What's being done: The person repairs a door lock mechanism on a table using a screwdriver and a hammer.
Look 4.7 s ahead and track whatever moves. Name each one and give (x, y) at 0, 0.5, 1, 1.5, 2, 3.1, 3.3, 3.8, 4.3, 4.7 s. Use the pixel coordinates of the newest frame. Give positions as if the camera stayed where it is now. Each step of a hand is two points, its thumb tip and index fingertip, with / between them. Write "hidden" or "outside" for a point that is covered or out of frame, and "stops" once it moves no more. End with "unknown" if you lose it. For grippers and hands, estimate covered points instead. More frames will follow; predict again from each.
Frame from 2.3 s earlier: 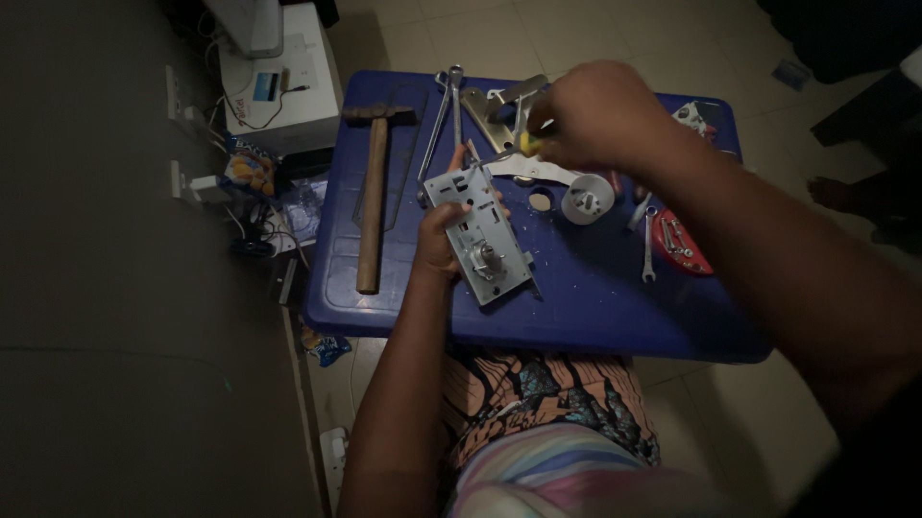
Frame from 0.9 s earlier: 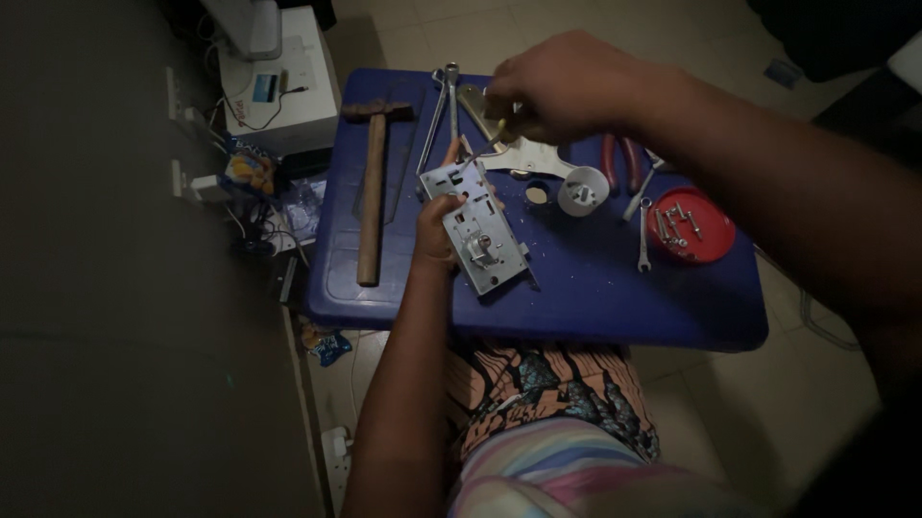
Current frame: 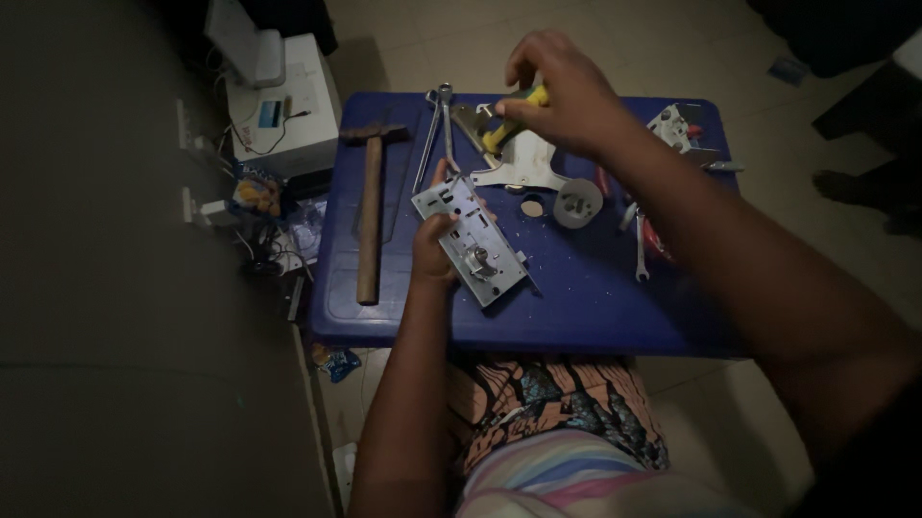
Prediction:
yellow and green screwdriver: (506, 127) (509, 114) (512, 110) (510, 112) (510, 114) (502, 103) (504, 104) (507, 108) (506, 114) (500, 113)
left hand: (453, 222)/(444, 160) (457, 213)/(441, 158) (457, 210)/(442, 164) (459, 211)/(443, 164) (461, 210)/(444, 161) (394, 197)/(444, 161) (394, 197)/(444, 160) (394, 196)/(446, 159) (396, 196)/(444, 161) (400, 197)/(466, 187)
right hand: (507, 108)/(522, 84) (526, 117)/(518, 74) (535, 103)/(536, 59) (533, 97)/(544, 59) (523, 95)/(533, 60) (527, 97)/(524, 46) (509, 104)/(521, 55) (515, 101)/(518, 55) (514, 109)/(525, 67) (515, 116)/(517, 67)

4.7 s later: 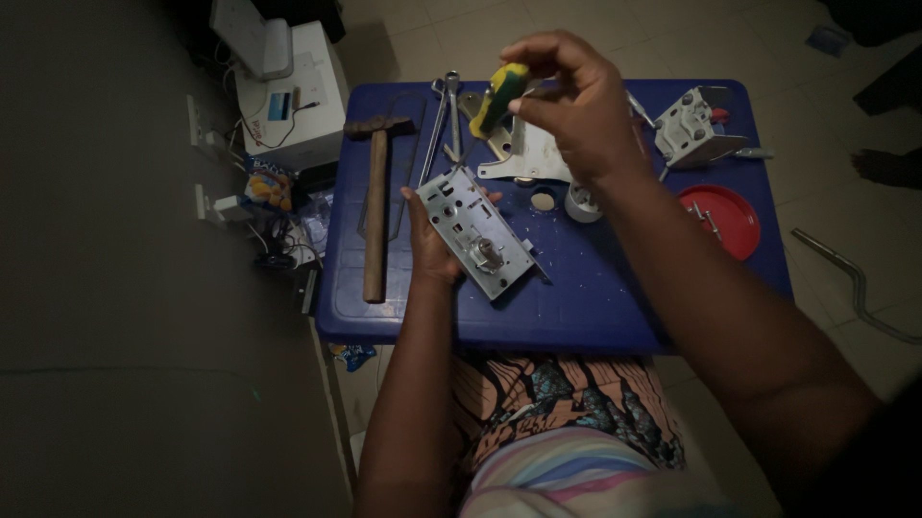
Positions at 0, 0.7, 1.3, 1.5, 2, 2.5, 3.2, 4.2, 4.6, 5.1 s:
right hand: (511, 110)/(511, 58) (500, 106)/(513, 68) (501, 95)/(507, 57) (525, 96)/(513, 48) (524, 82)/(512, 46) (499, 93)/(489, 54) (489, 117)/(481, 66) (493, 110)/(483, 64) (492, 112)/(483, 67) (502, 109)/(491, 66)

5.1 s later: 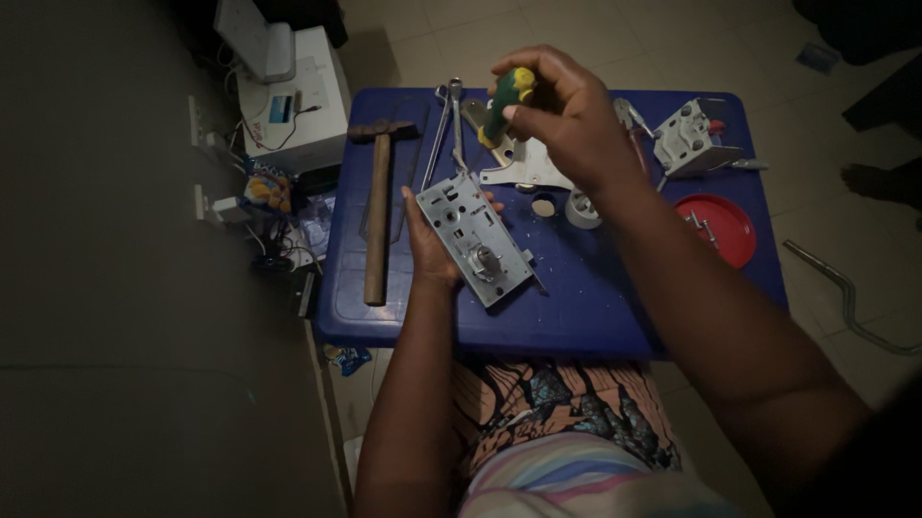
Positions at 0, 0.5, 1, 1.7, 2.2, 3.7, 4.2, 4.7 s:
left hand: (399, 193)/(473, 181) (401, 194)/(472, 179) (401, 193)/(474, 183) (401, 192)/(473, 182) (402, 191)/(462, 167) stops
right hand: (510, 115)/(500, 73) (513, 113)/(506, 68) (516, 111)/(509, 69) (517, 110)/(510, 66) (506, 116)/(500, 79) (510, 107)/(515, 69) (503, 99)/(492, 51) (510, 102)/(507, 57)

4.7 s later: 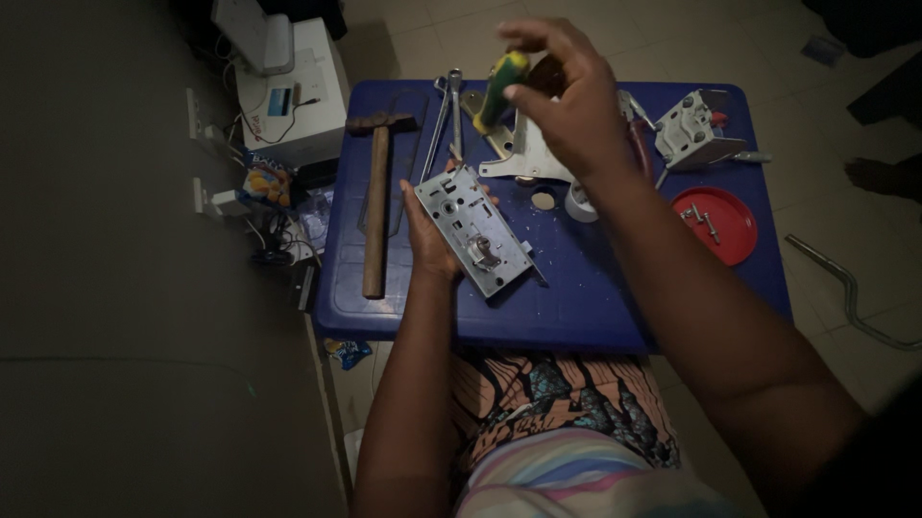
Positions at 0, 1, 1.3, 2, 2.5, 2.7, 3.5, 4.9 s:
yellow and green screwdriver: (496, 98) (493, 89) (504, 104) (530, 97) (538, 103) (484, 150) (475, 158) (647, 145)
right hand: (510, 92)/(507, 46) (507, 97)/(506, 34) (499, 102)/(510, 54) (545, 90)/(547, 55) (501, 121)/(515, 108) (456, 167)/(469, 136) (459, 168)/(455, 157) (610, 163)/(609, 157)

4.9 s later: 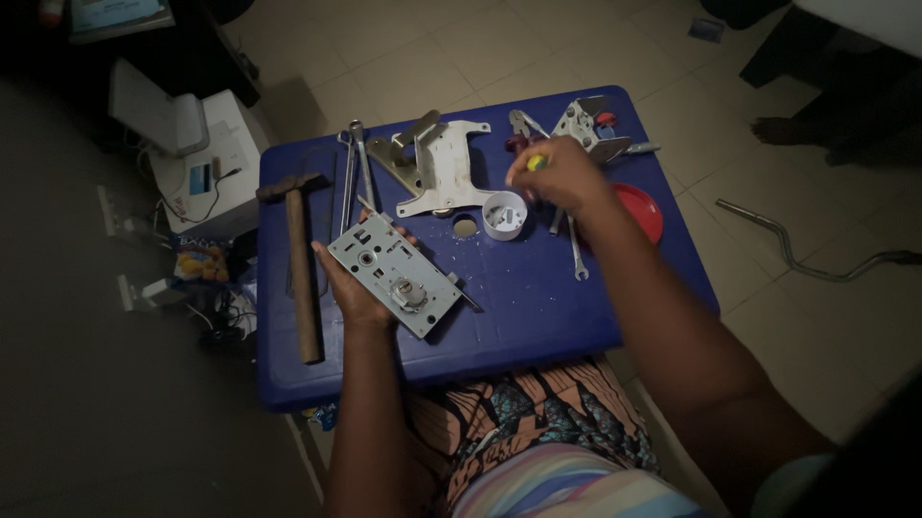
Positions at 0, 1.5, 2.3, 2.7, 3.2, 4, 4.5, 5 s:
silver metal mortise lock body: (395, 273) (395, 276) (401, 236) (401, 238) (399, 239) (383, 278) (391, 286) (393, 288)
yellow and green screwdriver: (542, 163) (463, 257) (503, 281) (503, 285) (501, 293) (460, 294) (510, 242) (488, 249)
left hand: (310, 249)/(370, 213) (302, 265)/(366, 224) (360, 245)/(334, 226) (353, 242)/(337, 230) (353, 241)/(335, 227) (306, 271)/(363, 228) (317, 282)/(376, 227) (322, 279)/(382, 230)
right hand: (513, 185)/(511, 180) (428, 271)/(429, 255) (455, 235)/(462, 254) (455, 236)/(464, 255) (449, 246)/(457, 266) (431, 331)/(420, 272) (487, 220)/(478, 188) (492, 231)/(499, 207)

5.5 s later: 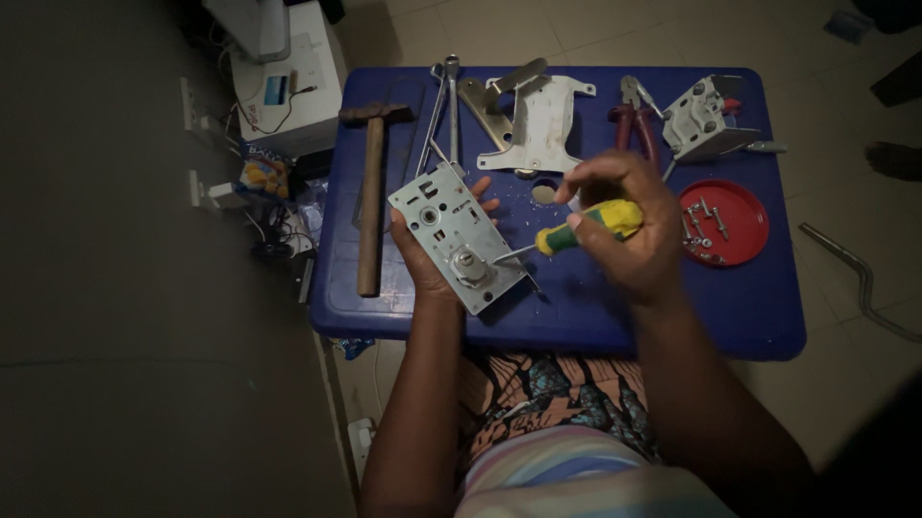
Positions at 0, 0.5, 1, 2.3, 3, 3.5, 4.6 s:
silver metal mortise lock body: (457, 237) (449, 240) (448, 239) (463, 239) (464, 239) (464, 237) (464, 186)
yellow and green screwdriver: (578, 230) (566, 239) (591, 233) (566, 192) (566, 195) (563, 192) (583, 177)
left hand: (388, 215)/(455, 175) (374, 221)/(443, 179) (374, 224)/(440, 181) (392, 224)/(461, 182) (396, 224)/(463, 189) (401, 220)/(464, 184) (447, 136)/(456, 111)
right hand: (579, 222)/(577, 183) (567, 229)/(562, 202) (597, 216)/(596, 189) (573, 190)/(576, 171) (569, 192)/(572, 174) (569, 188)/(570, 171) (574, 191)/(568, 144)

